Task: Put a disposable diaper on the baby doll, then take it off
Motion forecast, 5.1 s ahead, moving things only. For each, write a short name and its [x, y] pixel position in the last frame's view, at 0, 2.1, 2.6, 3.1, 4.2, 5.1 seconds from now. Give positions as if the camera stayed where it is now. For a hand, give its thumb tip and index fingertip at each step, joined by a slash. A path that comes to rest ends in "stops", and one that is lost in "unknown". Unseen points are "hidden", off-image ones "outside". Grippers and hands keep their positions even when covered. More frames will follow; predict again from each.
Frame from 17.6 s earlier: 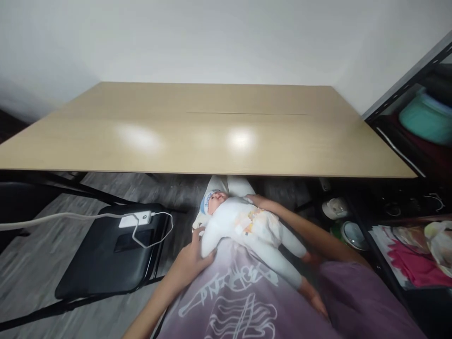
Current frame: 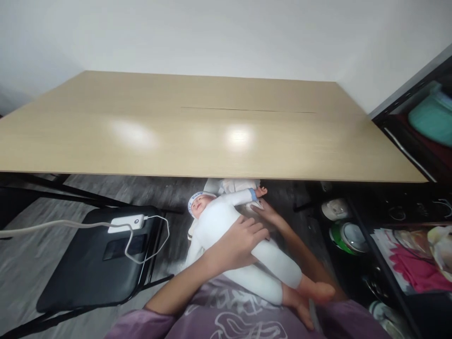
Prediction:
baby doll in white outfit: [227, 229] [226, 229] [226, 229] [226, 230] [227, 242] [265, 213]
left hand: [257, 250]/[263, 242] [253, 247]/[260, 239] [257, 249]/[262, 239] [256, 247]/[262, 238] [245, 297]/[252, 306] [225, 189]/[233, 171]

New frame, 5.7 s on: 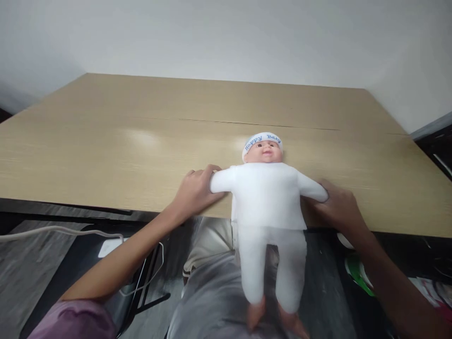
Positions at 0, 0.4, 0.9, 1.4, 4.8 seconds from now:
baby doll in white outfit: [268, 207] [263, 168] [254, 124] [255, 114] [256, 112]
left hand: [224, 190]/[220, 172] [221, 160]/[214, 152] [222, 124]/[214, 116] [217, 119]/[210, 109] unknown
right hand: [306, 194]/[309, 192] [291, 163]/[301, 165] [276, 125]/[286, 124] [286, 122]/[292, 119] [303, 121]/[303, 117]

